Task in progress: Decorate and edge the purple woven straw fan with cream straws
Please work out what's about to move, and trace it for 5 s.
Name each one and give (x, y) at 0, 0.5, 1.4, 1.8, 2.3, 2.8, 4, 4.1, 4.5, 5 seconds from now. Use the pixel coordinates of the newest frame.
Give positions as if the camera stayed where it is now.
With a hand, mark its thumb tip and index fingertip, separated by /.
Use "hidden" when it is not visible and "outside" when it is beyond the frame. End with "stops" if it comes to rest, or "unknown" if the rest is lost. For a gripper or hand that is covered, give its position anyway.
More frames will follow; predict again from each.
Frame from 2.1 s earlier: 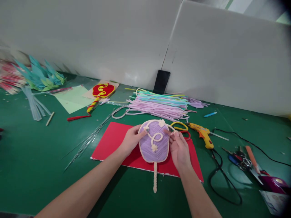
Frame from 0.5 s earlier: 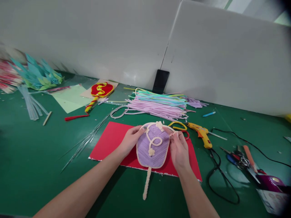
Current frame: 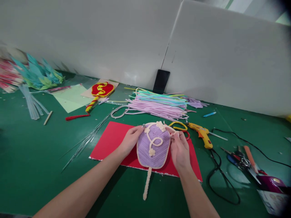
purple woven fan with cream handle: (153, 148) (153, 148) (153, 150) (158, 147) (160, 148) (159, 148) (150, 153) (154, 151) stops
short cream strip with flower ends: (168, 127) (168, 127) (158, 126) (166, 124) (167, 124) (167, 124) (163, 131) (163, 128) (161, 130) (158, 129)
left hand: (145, 127)/(148, 132) (150, 133)/(150, 131) (148, 130)/(150, 131) (146, 126)/(153, 131) (149, 130)/(152, 135) (149, 131)/(150, 135) unknown
right hand: (176, 133)/(174, 137) (176, 133)/(174, 137) (171, 134)/(168, 136) (176, 132)/(174, 134) (177, 133)/(173, 134) (180, 132)/(175, 133) (170, 135)/(167, 137) (172, 133)/(169, 134) (172, 134)/(170, 137) (173, 134)/(168, 135)

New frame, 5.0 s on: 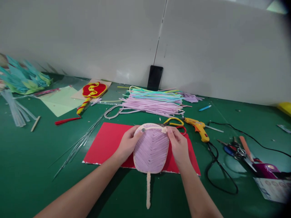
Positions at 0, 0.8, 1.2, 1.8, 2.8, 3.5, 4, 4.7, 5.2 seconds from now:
purple woven fan with cream handle: (151, 150) (150, 150) (150, 150) (151, 152) (146, 151) (142, 159) stops
short cream strip with flower ends: (154, 127) (152, 127) (152, 128) (153, 127) (149, 128) (143, 134) (142, 133) (142, 134) (143, 131)
left hand: (145, 130)/(146, 129) (144, 130)/(145, 129) (140, 127)/(144, 128) (144, 131)/(145, 129) (141, 131)/(141, 130) (136, 150)/(138, 136) (136, 158)/(137, 141) (130, 146)/(134, 138) (130, 145)/(127, 143)
right hand: (168, 131)/(164, 132) (165, 133)/(164, 134) (164, 132)/(164, 134) (164, 132)/(165, 134) (158, 134)/(159, 135) (152, 137)/(153, 140) (152, 136)/(153, 139) (151, 136)/(152, 138) (154, 135)/(154, 137)

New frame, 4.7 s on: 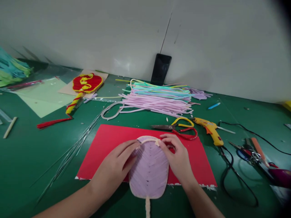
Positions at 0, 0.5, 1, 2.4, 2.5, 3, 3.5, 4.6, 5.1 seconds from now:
purple woven fan with cream handle: (149, 170) (151, 172) (99, 160) (117, 174) (121, 188) (144, 174) (148, 175) (150, 180) outside
short cream strip with flower ends: (149, 139) (151, 136) (173, 126) (170, 127) (170, 128) (153, 145) (150, 144) (151, 151) hidden
left hand: (135, 155)/(140, 144) (135, 154)/(131, 151) (124, 141)/(126, 141) (133, 152)/(132, 151) (134, 149)/(132, 149) (132, 148)/(131, 147) (137, 156)/(133, 153) (135, 160)/(141, 148) unknown
right hand: (161, 142)/(161, 144) (166, 141)/(164, 143) (180, 135)/(175, 135) (177, 136)/(175, 137) (180, 137)/(177, 139) (171, 149)/(171, 152) (164, 146)/(166, 148) (165, 152)/(165, 148) outside

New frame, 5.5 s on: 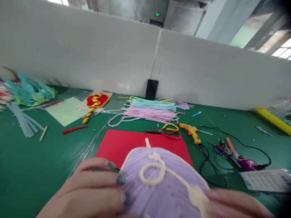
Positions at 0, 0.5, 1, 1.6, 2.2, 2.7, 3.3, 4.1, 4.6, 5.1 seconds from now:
purple woven fan with cream handle: (153, 174) (156, 171) (150, 157) (174, 178) (150, 154) (149, 158) stops
short cream strip with flower ends: hidden hidden hidden (164, 130) (149, 135) stops

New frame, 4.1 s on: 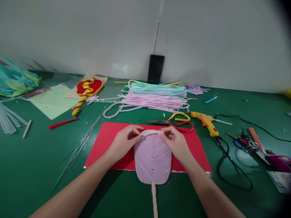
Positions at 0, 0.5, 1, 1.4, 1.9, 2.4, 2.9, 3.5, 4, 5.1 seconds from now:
short cream strip with flower ends: (152, 131) (151, 131) (151, 130) (148, 131) (155, 145) (140, 151) (141, 157) (155, 138) (147, 136) (148, 135)
left hand: (141, 136)/(140, 137) (142, 135)/(136, 138) (142, 134)/(137, 138) (137, 131)/(136, 131) (144, 137)/(145, 126) (141, 134)/(139, 119) (144, 139)/(145, 123) (147, 145)/(149, 146) (142, 143)/(143, 148) (142, 143)/(143, 148)
right hand: (160, 133)/(161, 133) (161, 133)/(161, 133) (162, 131)/(160, 133) (159, 137)/(159, 136) (158, 143)/(153, 143) (149, 148)/(146, 146) (148, 146)/(152, 136) (159, 135)/(165, 137) (164, 131)/(167, 128) (163, 132)/(161, 129)

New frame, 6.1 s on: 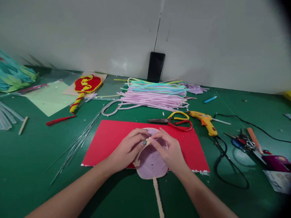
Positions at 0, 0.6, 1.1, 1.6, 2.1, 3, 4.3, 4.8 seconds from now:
short cream strip with flower ends: (141, 150) (141, 150) (141, 151) (141, 151) (141, 152) (151, 141) (141, 149) (151, 132)
left hand: (144, 142)/(149, 146) (144, 142)/(149, 146) (145, 142)/(149, 146) (145, 143)/(150, 145) (145, 144)/(149, 147) (145, 144)/(150, 156) (146, 143)/(147, 135) (136, 131)/(137, 135)
right hand: (151, 140)/(151, 142) (152, 140)/(151, 142) (151, 141)/(151, 142) (151, 140)/(151, 142) (152, 140)/(152, 143) (160, 135)/(160, 134) (151, 142)/(153, 142) (161, 127)/(161, 129)

